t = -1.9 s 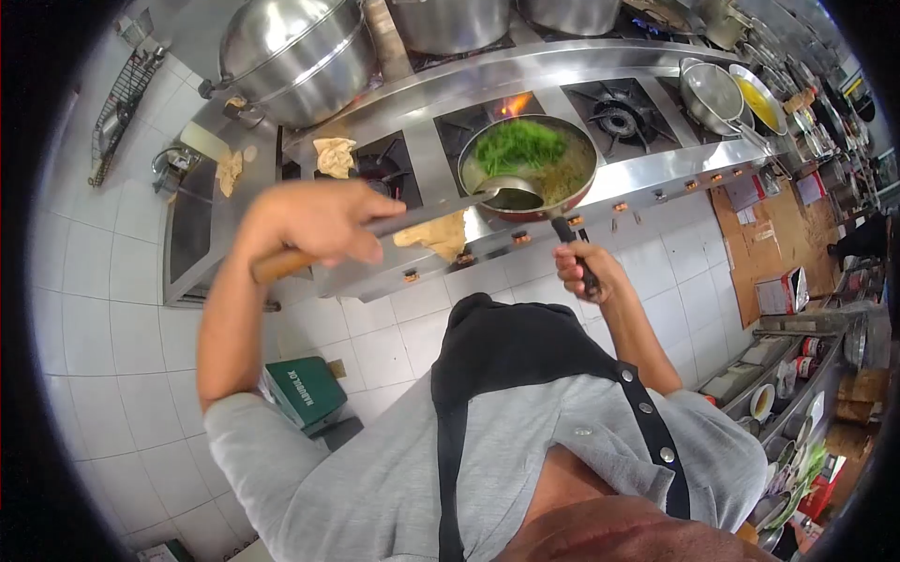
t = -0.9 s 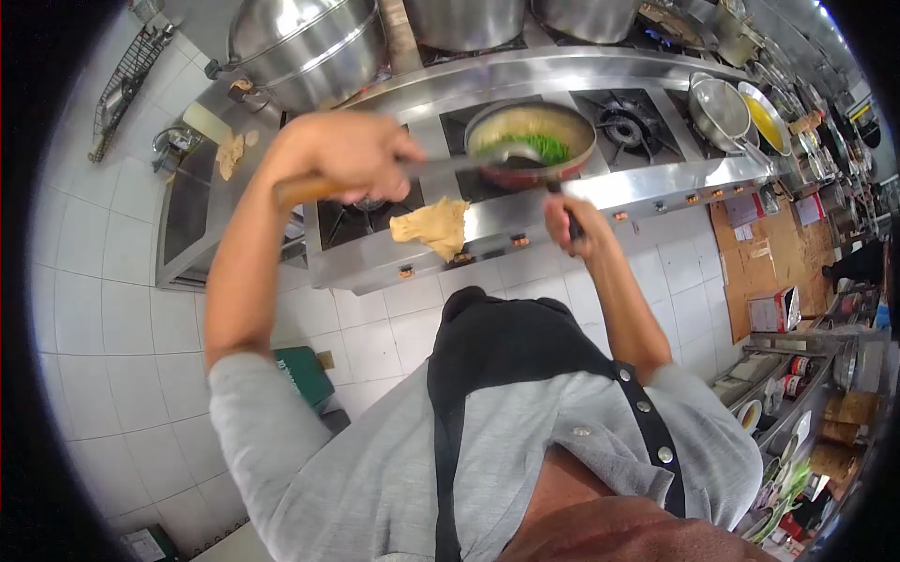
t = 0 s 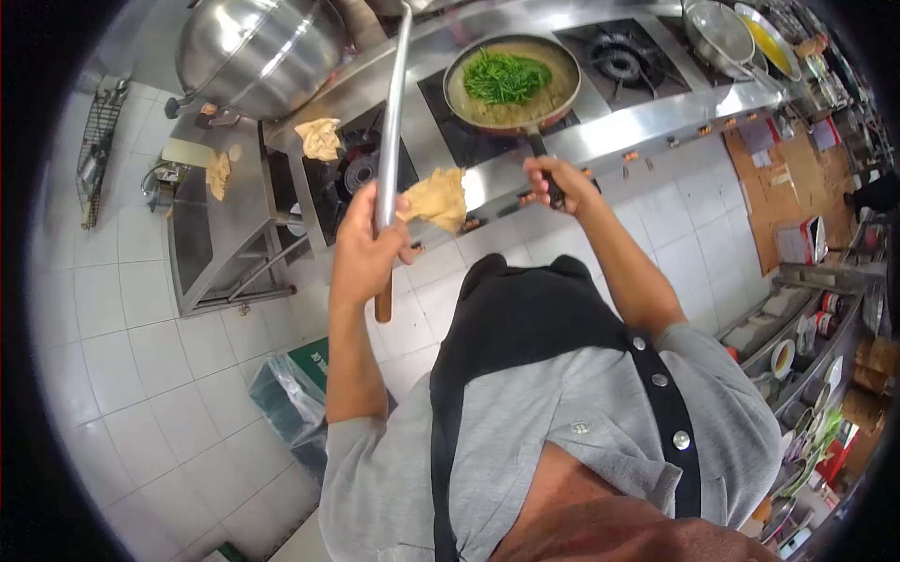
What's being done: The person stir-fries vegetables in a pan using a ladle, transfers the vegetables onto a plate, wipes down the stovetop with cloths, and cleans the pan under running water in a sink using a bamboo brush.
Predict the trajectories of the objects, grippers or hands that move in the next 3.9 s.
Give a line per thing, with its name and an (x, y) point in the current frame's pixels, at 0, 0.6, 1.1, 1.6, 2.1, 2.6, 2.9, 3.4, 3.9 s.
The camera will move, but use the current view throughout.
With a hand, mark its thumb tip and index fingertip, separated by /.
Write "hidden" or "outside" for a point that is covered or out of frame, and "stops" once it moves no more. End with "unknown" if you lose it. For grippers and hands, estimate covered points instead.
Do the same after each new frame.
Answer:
red frying pan with black handle: (512, 86) (517, 86) (515, 85) (513, 85) (513, 86) (512, 85) (511, 86) (514, 107) (520, 93)
steel ladle with wooden handle: (391, 148) (474, 144) (466, 156) (480, 162) (476, 173) (475, 173) (487, 157) (413, 171) (430, 149)
left hand: (405, 221)/(391, 174) (466, 194)/(456, 162) (461, 191)/(450, 160) (478, 184)/(464, 158) (472, 194)/(465, 168) (468, 202)/(455, 169) (484, 184)/(471, 158) (391, 210)/(408, 162) (407, 192)/(418, 159)
right hand: (529, 163)/(537, 176) (532, 170)/(538, 180) (534, 165)/(539, 173) (534, 164)/(535, 171) (535, 168)/(541, 178) (537, 166)/(545, 178) (542, 157)/(548, 171) (553, 186)/(563, 198) (546, 176)/(560, 195)

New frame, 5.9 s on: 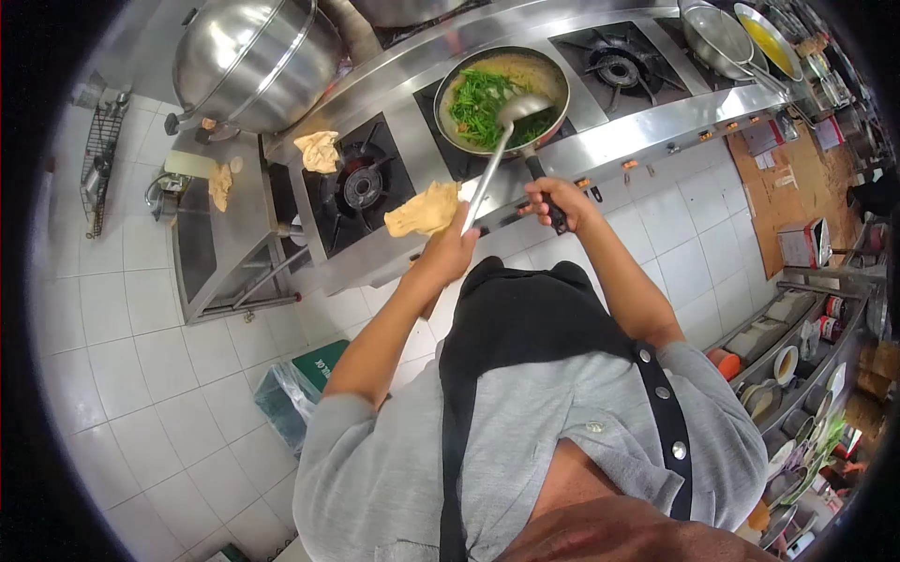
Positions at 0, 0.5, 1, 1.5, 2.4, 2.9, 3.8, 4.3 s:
steel ladle with wooden handle: (480, 191) (463, 174) (449, 176) (472, 187) (401, 174) (421, 170) (424, 172) (458, 162)
left hand: (473, 219)/(462, 188) (467, 210)/(459, 189) (451, 205)/(438, 180) (466, 217)/(458, 187) (384, 207)/(392, 168) (406, 207)/(414, 167) (426, 221)/(410, 185) (460, 196)/(450, 178)

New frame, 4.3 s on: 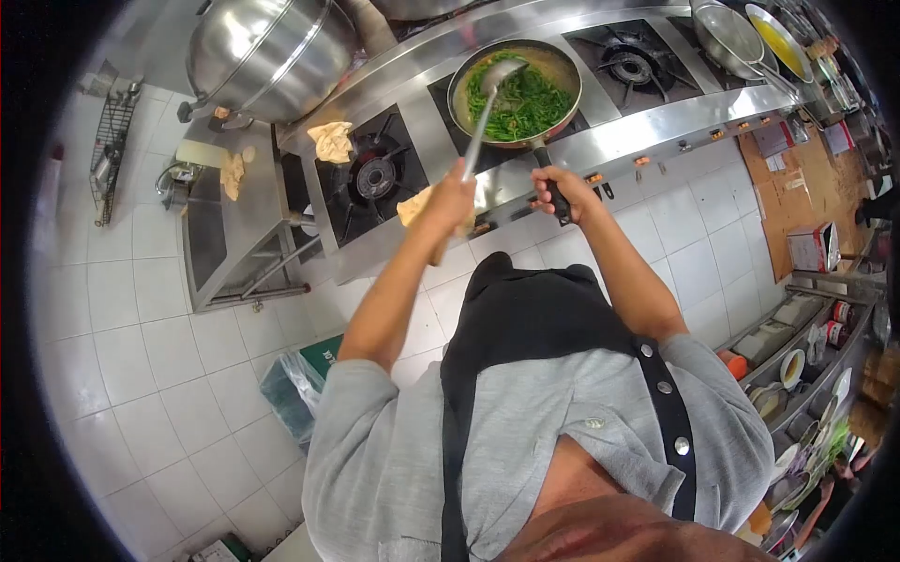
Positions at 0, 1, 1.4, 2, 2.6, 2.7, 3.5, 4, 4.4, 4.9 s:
red frying pan with black handle: (515, 94) (513, 94) (512, 95) (513, 105) (505, 105) (508, 100) (539, 84) (509, 95) (645, 151) (778, 293)
steel ladle with wooden handle: (472, 152) (470, 170) (487, 169) (432, 175) (382, 169) (379, 160) (447, 109) (434, 129) (530, 153) (693, 264)
left hand: (474, 185)/(464, 168) (476, 213)/(457, 184) (481, 205)/(470, 182) (409, 218)/(417, 169) (375, 226)/(366, 177) (381, 229)/(366, 183) (438, 177)/(437, 152) (403, 156)/(413, 131) (486, 174)/(501, 146) (680, 275)/(670, 271)
right hand: (535, 174)/(539, 182) (539, 171)/(540, 183) (543, 160)/(545, 171) (544, 192)/(556, 210) (527, 192)/(537, 204) (526, 177)/(534, 191) (555, 201)/(533, 201) (548, 182)/(546, 195) (613, 264)/(612, 271) (705, 334)/(706, 338)

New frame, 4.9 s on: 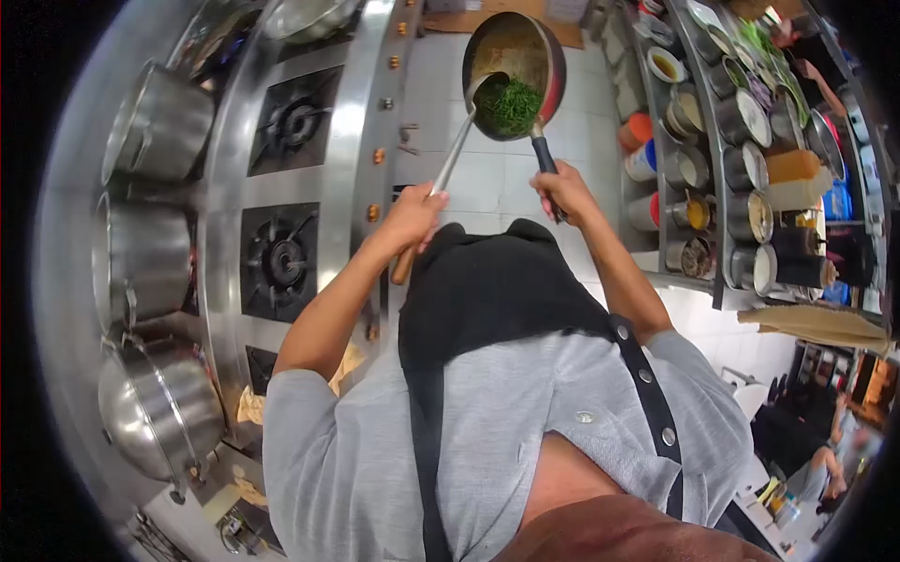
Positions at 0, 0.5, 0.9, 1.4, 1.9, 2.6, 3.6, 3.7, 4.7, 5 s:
red frying pan with black handle: (515, 77) (583, 68) outside outside outside outside outside outside outside outside
steel ladle with wooden handle: (444, 174) (539, 84) outside outside outside outside outside outside outside outside
left hand: (448, 195)/(443, 203) (527, 67)/(540, 85) outside outside outside outside outside outside outside outside
right hand: (535, 181)/(542, 180) (563, 134)/(564, 141) outside/(639, 7) (741, 19)/(743, 26) (747, 21)/(748, 27) (748, 20)/(748, 27) outside/(727, 9) outside/(725, 7) outside/(722, 2) outside/(709, 9)

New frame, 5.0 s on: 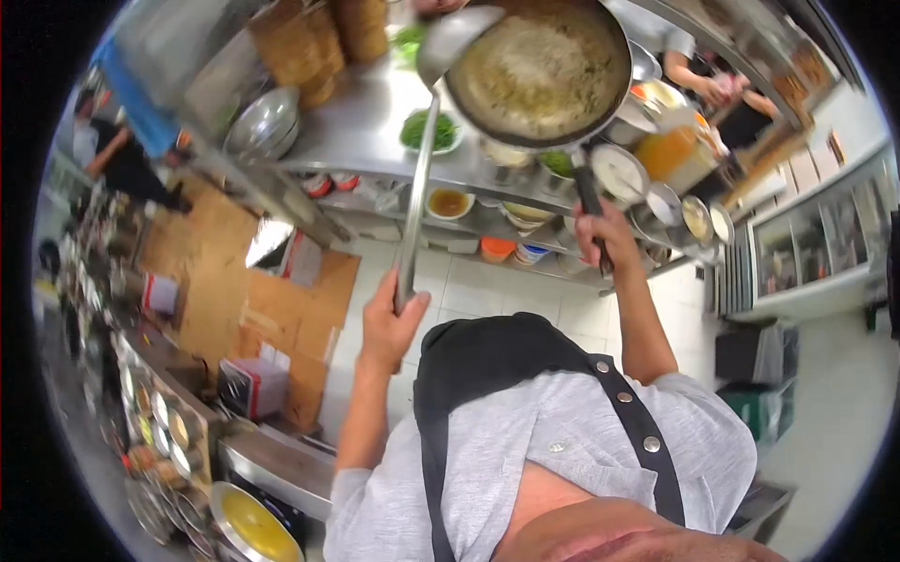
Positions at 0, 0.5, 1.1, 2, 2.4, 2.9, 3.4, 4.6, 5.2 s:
red frying pan with black handle: (537, 67) (780, 325) (802, 443) (758, 539) (738, 543) (736, 540) (736, 540) hidden hidden
steel ladle with wooden handle: (420, 176) (740, 340) (775, 437) (766, 524) (759, 525) (759, 525) (759, 525) hidden hidden
peach-yellow cloth: hidden outside outside outside outside (740, 556) (748, 534) stops
left hand: (426, 301)/(409, 265) (740, 383)/(737, 373) (856, 417)/(860, 423) (780, 517)/(779, 516) outside (758, 553)/(752, 557) (752, 537)/(748, 546) outside outside
right hand: (585, 226)/(580, 217) (740, 420)/(736, 418) (782, 454)/(778, 459) (768, 528)/(767, 528) (748, 527)/(746, 525) (746, 550)/(744, 555) (770, 525)/(761, 529) (689, 441)/(687, 436) (687, 416)/(687, 412)

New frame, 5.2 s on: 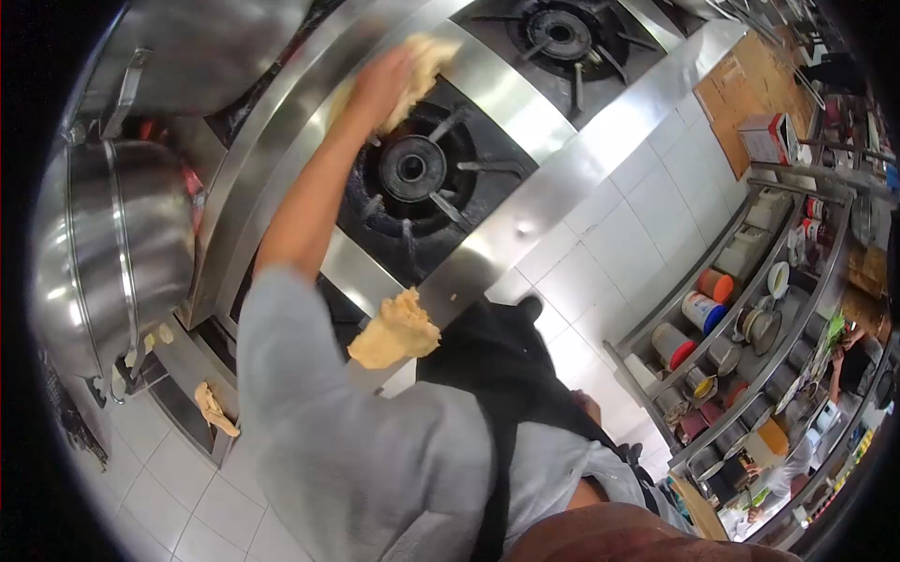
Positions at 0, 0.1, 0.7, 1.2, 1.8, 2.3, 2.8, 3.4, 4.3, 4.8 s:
pale yellow cloth: (408, 77) (442, 41) (535, 390) (295, 319) (548, 210) (528, 222) outside (705, 121) outside outside
orange-yellow cloth: (395, 330) (395, 330) (395, 330) (422, 368) (604, 342) (688, 320) (705, 287) (696, 25) (788, 178) (799, 182)
steel bowl with mesh strainers: outside outside outside outside outside outside outside outside (785, 106) (804, 121)
left hand: (407, 61)/(407, 53) (463, 29)/(458, 24) (487, 394)/(505, 366) (246, 299)/(244, 282) (580, 223)/(585, 199) (544, 241)/(535, 217) outside (694, 96)/(695, 94) outside (743, 17)/(747, 18)
right hand: (574, 394)/(570, 395) (594, 390)/(586, 391) (625, 326)/(620, 319) (449, 367)/(429, 364) (673, 370)/(668, 370) (693, 320)/(686, 321) (712, 282)/(705, 286) outside/(701, 8) (794, 154)/(783, 154) (806, 167)/(794, 166)

